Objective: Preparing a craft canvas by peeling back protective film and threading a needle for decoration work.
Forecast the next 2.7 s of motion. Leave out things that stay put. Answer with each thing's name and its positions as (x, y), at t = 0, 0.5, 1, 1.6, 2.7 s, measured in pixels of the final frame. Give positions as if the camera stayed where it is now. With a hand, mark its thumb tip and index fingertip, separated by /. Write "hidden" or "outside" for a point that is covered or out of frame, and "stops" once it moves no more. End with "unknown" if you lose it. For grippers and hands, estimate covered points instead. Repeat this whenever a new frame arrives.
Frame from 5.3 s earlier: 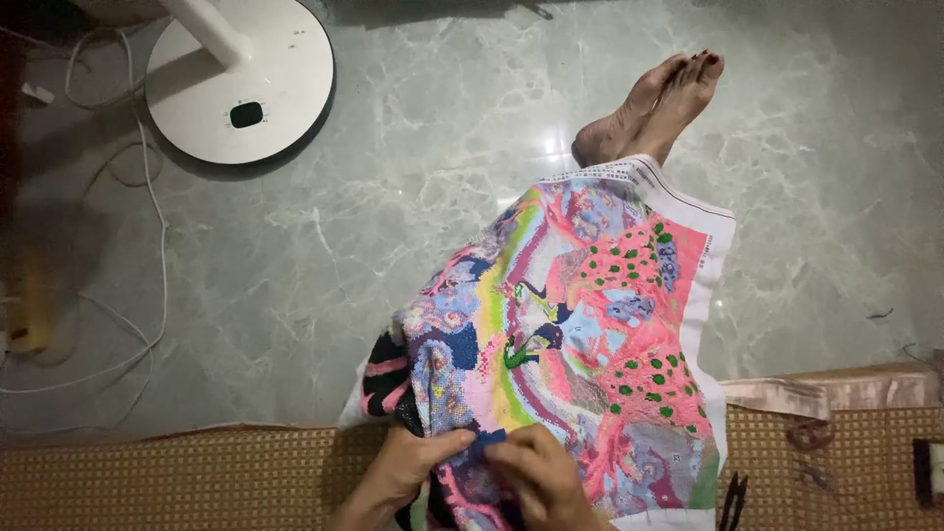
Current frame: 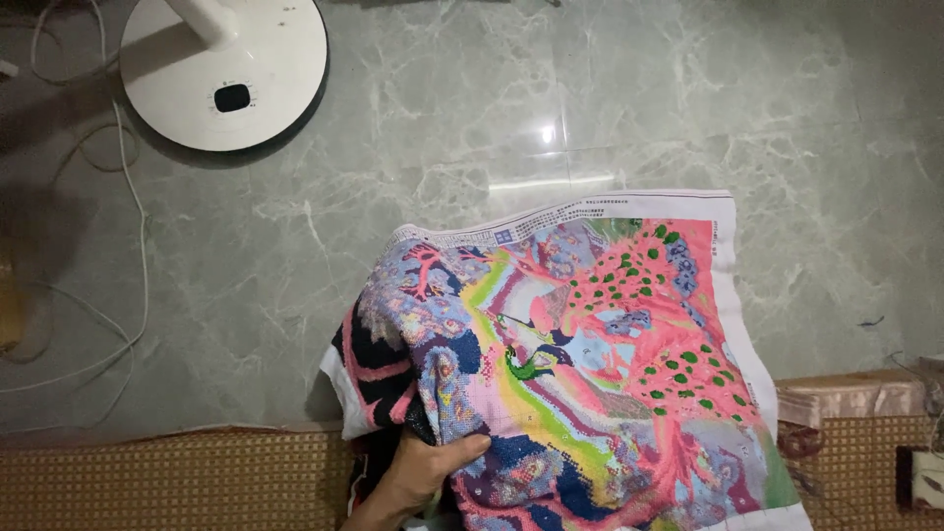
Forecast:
left hand: (479, 446)/(480, 413) (479, 443)/(479, 409) (478, 432)/(459, 394) (476, 445)/(467, 402) (479, 451)/(470, 405)

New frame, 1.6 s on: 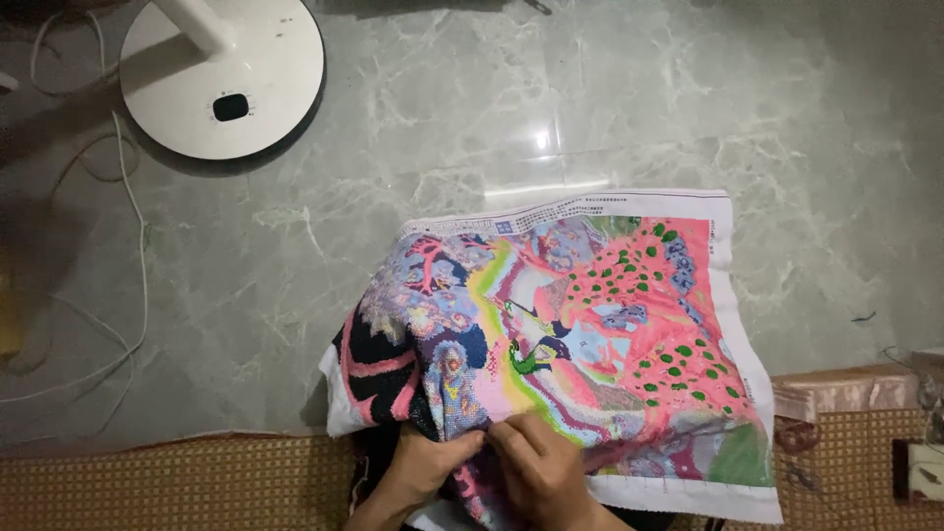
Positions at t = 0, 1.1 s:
right hand: (492, 440)/(491, 425) (511, 453)/(503, 432)

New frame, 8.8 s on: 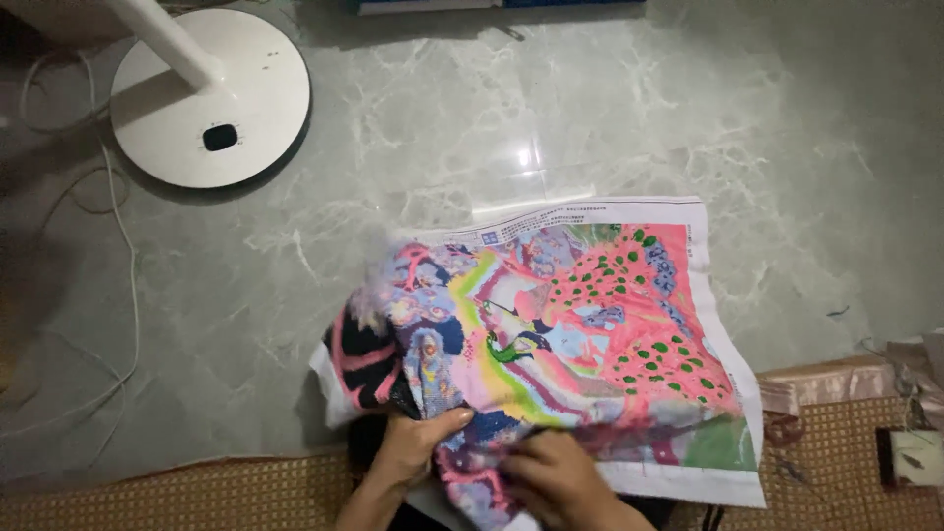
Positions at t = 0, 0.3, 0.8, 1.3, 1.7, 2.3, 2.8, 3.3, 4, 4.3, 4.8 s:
needle with dark thread: hidden (485, 419) (478, 407) (495, 399) (476, 424) (473, 429) (473, 434) (473, 430) (477, 433) stops
left hand: (463, 421)/(454, 381) (457, 430)/(449, 391) (457, 434)/(449, 397) (458, 436)/(448, 396) (456, 434)/(453, 403) (456, 436)/(456, 410) (458, 446)/(465, 416) (457, 451)/(464, 426) (462, 444)/(463, 411) (459, 449)/(465, 423) (459, 452)/(459, 416)
right hand: (508, 487)/(486, 457) (493, 447)/(485, 425) (500, 397)/(498, 398) (515, 415)/(506, 409) (488, 435)/(480, 421) (489, 439)/(478, 424) (484, 443)/(476, 433) (482, 442)/(478, 428) (448, 494)/(454, 449) (514, 467)/(502, 447) (497, 449)/(486, 433)

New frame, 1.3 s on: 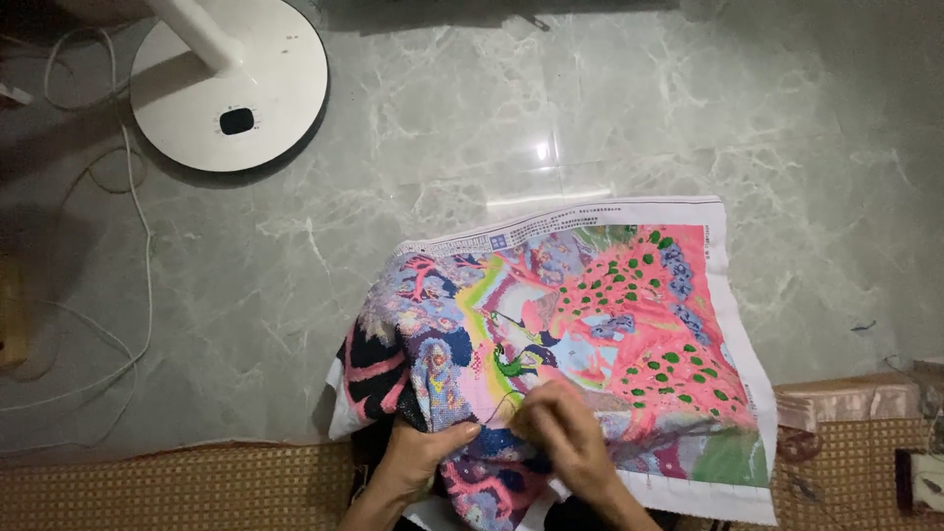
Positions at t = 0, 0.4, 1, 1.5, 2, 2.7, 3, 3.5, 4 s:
needle with dark thread: (509, 400) (489, 423) (486, 428) (485, 433) stops
left hand: (470, 433)/(460, 392) (467, 431)/(465, 399) (467, 433)/(468, 406) (468, 443)/(476, 412) (468, 449)/(475, 423) (473, 442)/(475, 408) (470, 447)/(476, 420) (470, 450)/(471, 413) (469, 453)/(466, 422)
right hand: (529, 417)/(521, 410) (501, 435)/(493, 420) (502, 439)/(491, 423) (496, 443)/(489, 433) (494, 443)/(492, 428) (454, 485)/(462, 441) (526, 469)/(514, 448) (510, 450)/(498, 434) (497, 446)/(490, 431)

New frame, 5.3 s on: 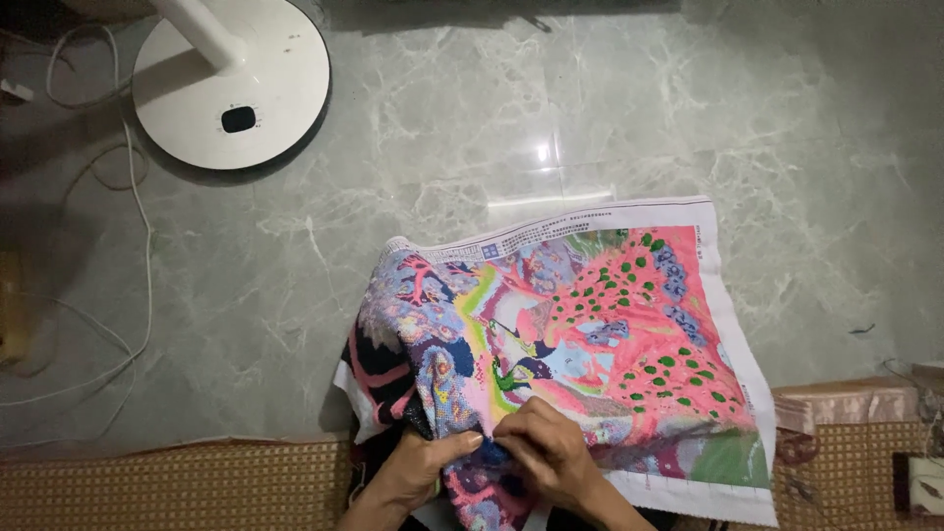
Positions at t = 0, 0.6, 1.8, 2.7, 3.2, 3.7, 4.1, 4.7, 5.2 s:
needle with dark thread: (491, 437) (497, 432) (512, 359) (489, 437) stops
left hand: (470, 444)/(479, 428) (468, 447)/(477, 424) (467, 439)/(472, 410) (467, 446)/(469, 414) (466, 448)/(464, 407) (468, 448)/(469, 413) (465, 441)/(465, 409) (464, 442)/(470, 417) (468, 446)/(478, 423)
right hand: (502, 443)/(497, 435) (509, 434)/(507, 429) (526, 361)/(518, 361) (504, 447)/(495, 432) (500, 447)/(491, 433) stops

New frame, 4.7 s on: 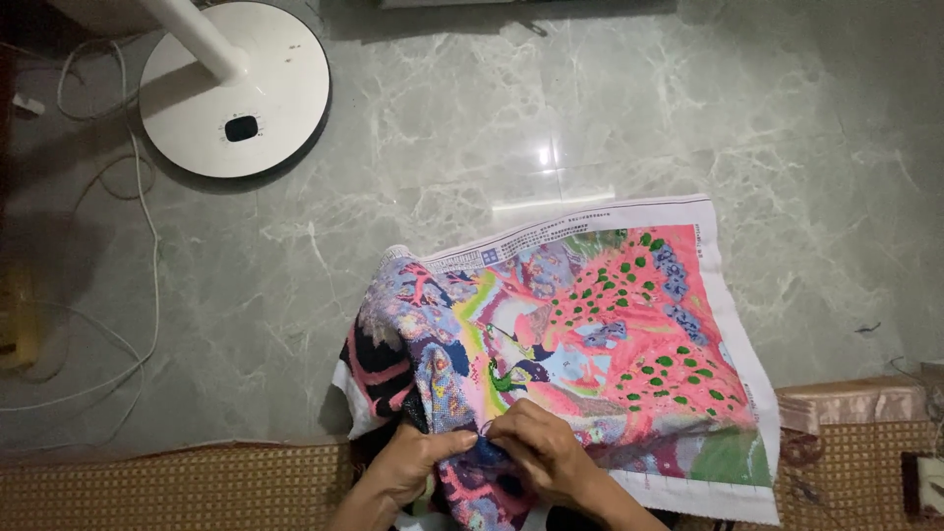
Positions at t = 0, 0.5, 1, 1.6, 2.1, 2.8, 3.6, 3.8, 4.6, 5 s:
left hand: (465, 443)/(472, 418) (469, 447)/(480, 424) (471, 448)/(480, 425) (474, 460)/(482, 430) (480, 451)/(477, 411) (471, 456)/(476, 440) (471, 458)/(468, 417) stops
right hand: (497, 442)/(489, 435) (497, 444)/(490, 434) (491, 447)/(486, 438) (493, 450)/(491, 435) (480, 457)/(478, 433) (521, 486)/(517, 484) (507, 455)/(500, 441) (507, 456)/(499, 442) stops

